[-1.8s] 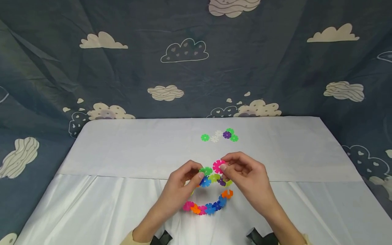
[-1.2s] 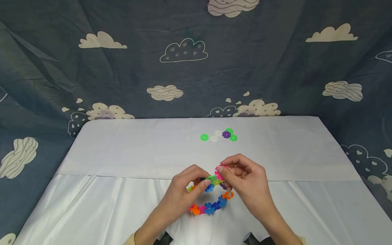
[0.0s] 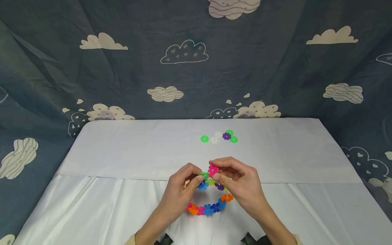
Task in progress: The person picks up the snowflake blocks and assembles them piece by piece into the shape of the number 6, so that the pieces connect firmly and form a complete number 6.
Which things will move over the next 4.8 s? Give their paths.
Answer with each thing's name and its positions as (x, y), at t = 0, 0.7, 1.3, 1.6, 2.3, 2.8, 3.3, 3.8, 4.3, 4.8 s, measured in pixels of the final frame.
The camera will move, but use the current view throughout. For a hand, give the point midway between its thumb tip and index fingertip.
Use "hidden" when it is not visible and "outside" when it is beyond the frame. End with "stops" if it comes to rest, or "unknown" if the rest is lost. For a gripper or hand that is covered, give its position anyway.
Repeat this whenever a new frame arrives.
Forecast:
multicolored snowflake block ring assembly: (208, 195) (207, 194) (200, 193) (199, 192) (200, 194) (201, 195) (202, 196) (205, 200) stops
pink snowflake block: (213, 171) (211, 167) (199, 159) (195, 157) (192, 158) (195, 158) (199, 160) (208, 169) (208, 174) (206, 174)
green snowflake block: (234, 140) (234, 140) (234, 140) (233, 140) (237, 142) (240, 147) (236, 160) (227, 163) (216, 169) (213, 170)
left hand: (210, 176) (209, 171) (202, 166) (198, 164) (196, 164) (199, 164) (202, 167) (209, 175) stops
right hand: (218, 170) (217, 167) (232, 147) (238, 138) (239, 142) (242, 146) (239, 157) (233, 160) (223, 168) (220, 169)

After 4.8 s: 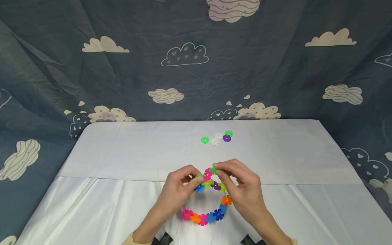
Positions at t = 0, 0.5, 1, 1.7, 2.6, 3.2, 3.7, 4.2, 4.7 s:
multicolored snowflake block ring assembly: (206, 202) (204, 202) (204, 201) (207, 202) (194, 201) (199, 199) (199, 200) (202, 203) (202, 204)
pink snowflake block: (207, 175) (206, 175) (206, 176) (209, 174) (183, 167) (185, 165) (185, 166) (187, 167) (189, 167)
green snowflake block: (214, 170) (212, 171) (211, 172) (213, 168) (184, 158) (186, 156) (186, 158) (188, 159) (191, 160)
left hand: (209, 178) (208, 178) (208, 179) (211, 178) (190, 160) (191, 158) (192, 160) (193, 161) (196, 162)
right hand: (220, 170) (218, 171) (218, 173) (220, 168) (217, 167) (221, 152) (215, 133) (209, 139) (214, 141)

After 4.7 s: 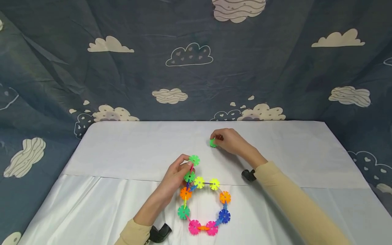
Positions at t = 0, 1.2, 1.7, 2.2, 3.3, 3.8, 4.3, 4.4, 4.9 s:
multicolored snowflake block ring assembly: (205, 205) (211, 212) (209, 214) (207, 216) (205, 217) stops
pink snowflake block: (192, 168) (201, 176) (202, 179) (202, 179) (195, 180) stops
green snowflake block: (194, 161) (205, 167) (206, 169) (204, 171) (198, 170) stops
green snowflake block: (213, 143) (217, 165) (215, 166) (212, 168) (207, 167) stops
left hand: (199, 163) (209, 170) (212, 172) (212, 172) (205, 172) stops
right hand: (218, 142) (222, 167) (221, 167) (219, 170) (228, 159) (230, 145) stops

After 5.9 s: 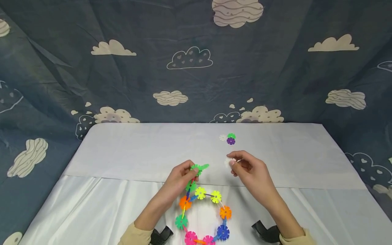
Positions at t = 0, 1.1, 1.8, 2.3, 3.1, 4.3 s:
multicolored snowflake block ring assembly: (203, 216) (209, 211) (207, 211) (206, 210) (202, 206) (207, 202)
pink snowflake block: (194, 179) hidden hidden hidden hidden (192, 165)
green snowflake block: (196, 169) (201, 169) (201, 171) (201, 171) (193, 163) (191, 157)
green snowflake block: (205, 166) (213, 167) (212, 170) (212, 171) (204, 163) (195, 151)
white snowflake block: (230, 163) (224, 164) (222, 167) (221, 169) (211, 160) (199, 146)
left hand: (204, 171) (212, 171) (212, 174) (213, 174) (213, 161) (203, 148)
right hand: (233, 159) (231, 162) (228, 166) (225, 168) (219, 164) (237, 141)

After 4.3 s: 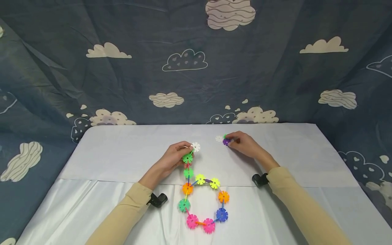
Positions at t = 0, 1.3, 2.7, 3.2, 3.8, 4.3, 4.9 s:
purple snowflake block: (227, 142) (212, 151) (204, 152) stops
right hand: (233, 141) (220, 152) (211, 153) (226, 149) (234, 135) (233, 138) (231, 141)

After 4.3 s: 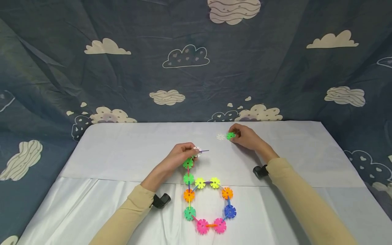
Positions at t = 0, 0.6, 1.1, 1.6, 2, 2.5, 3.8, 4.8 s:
green snowflake block: (231, 136) (229, 141) (219, 149) (213, 151) stops
white snowflake block: (220, 137) (220, 137) (220, 137) (220, 137) (220, 137) (220, 137) (221, 137) (224, 149)
right hand: (235, 136) (233, 139) (223, 148) (219, 148) (218, 148) (218, 149) (226, 135) (229, 148)

